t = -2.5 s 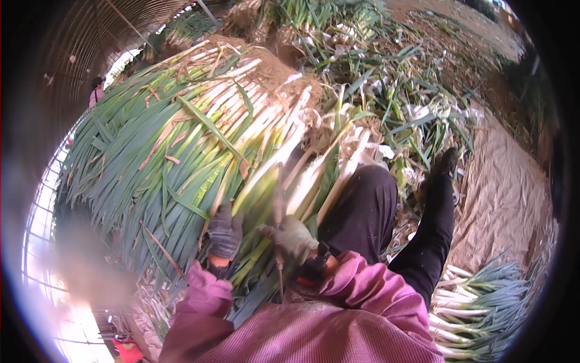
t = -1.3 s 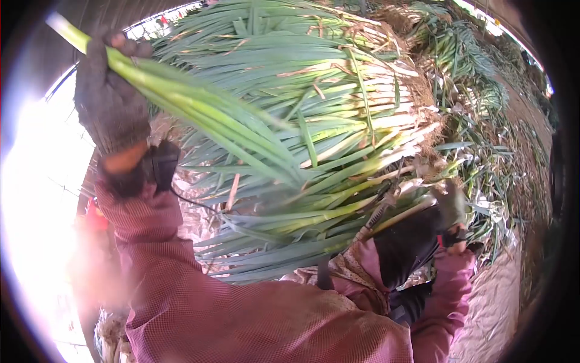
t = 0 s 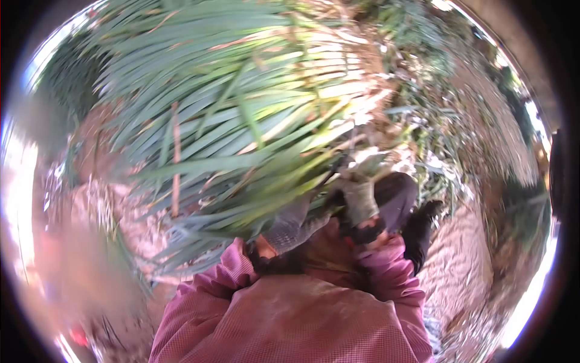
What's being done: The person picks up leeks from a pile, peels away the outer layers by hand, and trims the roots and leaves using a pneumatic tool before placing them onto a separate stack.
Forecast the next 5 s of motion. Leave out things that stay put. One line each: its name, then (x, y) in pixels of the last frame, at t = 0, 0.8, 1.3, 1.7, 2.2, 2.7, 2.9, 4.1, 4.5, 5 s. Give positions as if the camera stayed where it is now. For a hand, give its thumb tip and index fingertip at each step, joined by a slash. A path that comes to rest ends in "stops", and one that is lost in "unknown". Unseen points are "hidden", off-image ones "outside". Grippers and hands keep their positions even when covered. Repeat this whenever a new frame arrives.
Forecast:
pneumatic air gun with hose: (344, 165) (324, 184) (341, 175) (349, 171) (342, 150) (352, 152) (349, 155) (361, 190) (338, 205) (334, 194)
long thick leek: hidden (317, 143) (337, 149) (344, 155) (323, 149) (331, 149) (333, 150) (356, 168) (331, 160) (340, 158)
left hand: (325, 215)/(317, 195) (301, 154)/(300, 140) (321, 157)/(320, 154) (389, 100)/(388, 105) (295, 166)/(295, 156) (304, 174)/(302, 156) (307, 176)/(305, 160) (347, 159)/(344, 158) (317, 153)/(313, 153) (328, 152)/(322, 144)
right hand: (339, 181)/(337, 181) (309, 199)/(310, 195) (327, 184)/(326, 183) (339, 181)/(338, 179) (320, 159)/(328, 149) (342, 150)/(340, 154) (339, 157)/(335, 162) (348, 193)/(347, 193) (330, 219)/(323, 225) (321, 202)/(317, 210)

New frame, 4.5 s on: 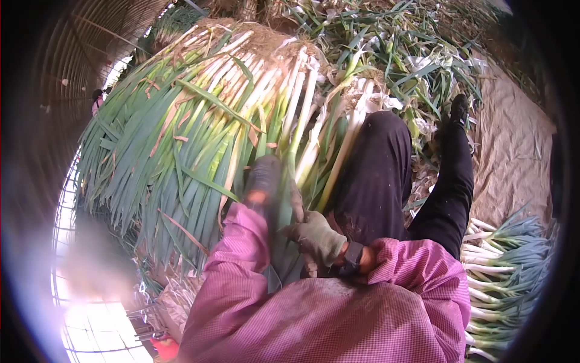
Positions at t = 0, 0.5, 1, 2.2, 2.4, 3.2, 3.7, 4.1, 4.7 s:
pneumatic air gun with hose: (297, 205) (297, 194) (304, 143) (317, 163) (335, 153) (293, 172) (299, 167) (315, 155) (338, 115)
long thick leek: (290, 159) (290, 154) (297, 147) (302, 162) (321, 152) (316, 136) stops
slender leek: hidden hidden hidden (282, 135) (282, 135) (282, 135) (283, 149) (288, 127) (286, 145)
long green leek leaves: hidden hidden hidden hidden hidden hidden hidden (313, 73) (336, 49)
left hand: (277, 162)/(277, 163) (280, 156)/(272, 153) (300, 171)/(296, 161) (293, 198)/(293, 185) (304, 174)/(309, 163) (278, 174)/(266, 162) (278, 156)/(275, 150) (293, 61)/(297, 66) (289, 154)/(281, 153)
right hand: (285, 228)/(291, 233) (282, 212)/(288, 218) (286, 154)/(286, 160) (299, 178)/(301, 178) (308, 169)/(310, 167) (278, 187)/(282, 188) (283, 184)/(285, 186) (297, 169)/(297, 172) (326, 100)/(321, 114)

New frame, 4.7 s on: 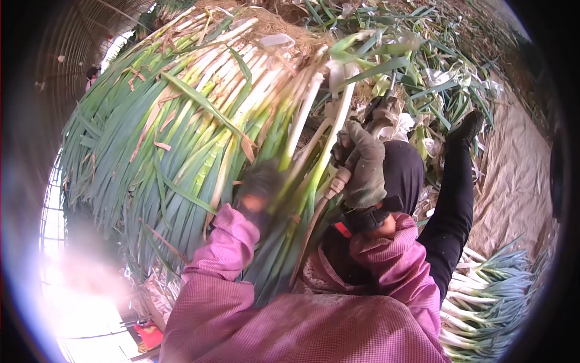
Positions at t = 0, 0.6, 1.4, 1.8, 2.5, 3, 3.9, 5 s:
pneumatic air gun with hose: (355, 154) (301, 156) (316, 160) (302, 178) (307, 162) (309, 163) (317, 159) (304, 152)
slender leek: (284, 165) (280, 172) (286, 175) (278, 182) (284, 168) (284, 166) (286, 171) (280, 172)
narrow green leek leaf: hidden hidden hidden hidden hidden (321, 90) (387, 67) (387, 67)
left hand: (286, 171)/(276, 168) (280, 191)/(274, 176) (278, 202)/(280, 192) (275, 208)/(269, 202) (279, 164)/(274, 154) (320, 67)/(324, 67) (275, 176)/(273, 153) (275, 183)/(268, 174)
right hand: (343, 132)/(333, 148) (282, 162)/(286, 169) (293, 169)/(294, 169) (282, 191)/(285, 193) (287, 174)/(290, 178) (293, 171)/(295, 177) (295, 172)/(296, 177) (285, 153)/(286, 160)

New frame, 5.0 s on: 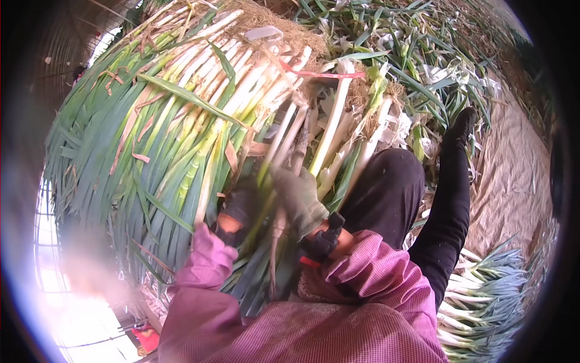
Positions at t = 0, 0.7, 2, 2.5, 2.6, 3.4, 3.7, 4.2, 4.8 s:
pneumatic air gun with hose: (295, 163) (314, 168) (241, 226) (256, 213) (267, 208) (280, 186) (275, 189) (275, 185) (280, 194)
slender leek: (269, 181) (285, 179) (311, 200) stops
thick white-stemmed leek: hidden hidden (218, 148) (234, 162) (246, 171) (254, 202) (256, 199) (253, 184) (253, 194)
left hand: (264, 191)/(256, 182) (263, 194)/(265, 184) (206, 161)/(193, 150) (232, 175)/(216, 164) (245, 181)/(229, 169) (256, 225)/(249, 205) (260, 218)/(255, 203) (256, 198)/(249, 184) (257, 212)/(247, 190)
right hand: (274, 165)/(275, 172) (290, 172)/(288, 173) (230, 252)/(233, 233) (243, 240)/(247, 226) (248, 239)/(252, 226) (260, 212)/(264, 205) (258, 218)/(261, 209) (254, 212)/(259, 201) (260, 222)/(263, 210)

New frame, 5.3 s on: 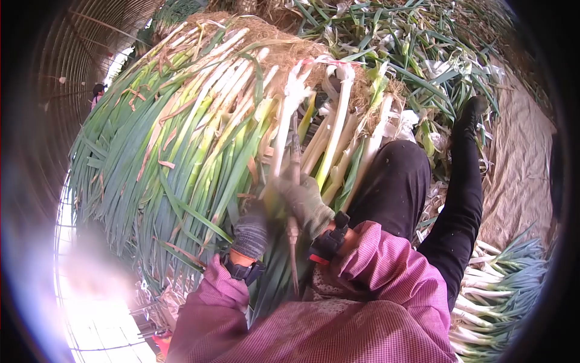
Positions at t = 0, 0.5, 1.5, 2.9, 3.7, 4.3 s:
pneumatic air gun with hose: (295, 165) (293, 166) (280, 200) (279, 197) (272, 187) (273, 193)
thick white-stemmed leek: (271, 189) (271, 191) (285, 185) stops
thin leek: hidden hidden (235, 165) (254, 187) (251, 206) (245, 219)
left hand: (276, 217)/(266, 203) (278, 218)/(265, 203) (256, 188)/(250, 179) (251, 200)/(251, 191) (251, 230)/(255, 228) (249, 230)/(251, 221)
right hand: (277, 184)/(281, 183) (277, 185)/(279, 184) (264, 224)/(271, 211) (263, 220)/(268, 216) (260, 209)/(265, 207) (258, 219)/(261, 214)

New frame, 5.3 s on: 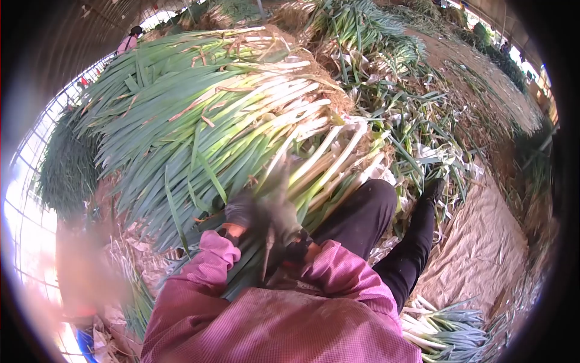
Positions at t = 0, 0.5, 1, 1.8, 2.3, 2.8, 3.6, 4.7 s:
pneumatic air gun with hose: (281, 186) (286, 169) (311, 166) (291, 174) (285, 178) (301, 181) (308, 158) (326, 182)
thin leek: (258, 186) (251, 192) (224, 241) hidden hidden hidden hidden hidden
white-stemmed leek: (267, 136) (267, 136) (267, 136) (267, 136) (261, 138) (272, 164) (262, 180) (285, 188)
left hand: (251, 201)/(251, 194) (245, 206)/(245, 204) (211, 252)/(208, 247) (197, 195)/(193, 184) (256, 144)/(253, 138) (277, 171)/(273, 163) (264, 186)/(263, 182) (288, 196)/(288, 194)
right hand: (262, 201)/(270, 203) (272, 173)/(273, 175) (303, 162)/(297, 168) (283, 185)/(280, 189) (271, 198)/(271, 197) (282, 196)/(282, 198) (294, 164)/(292, 168) (306, 185)/(306, 185)

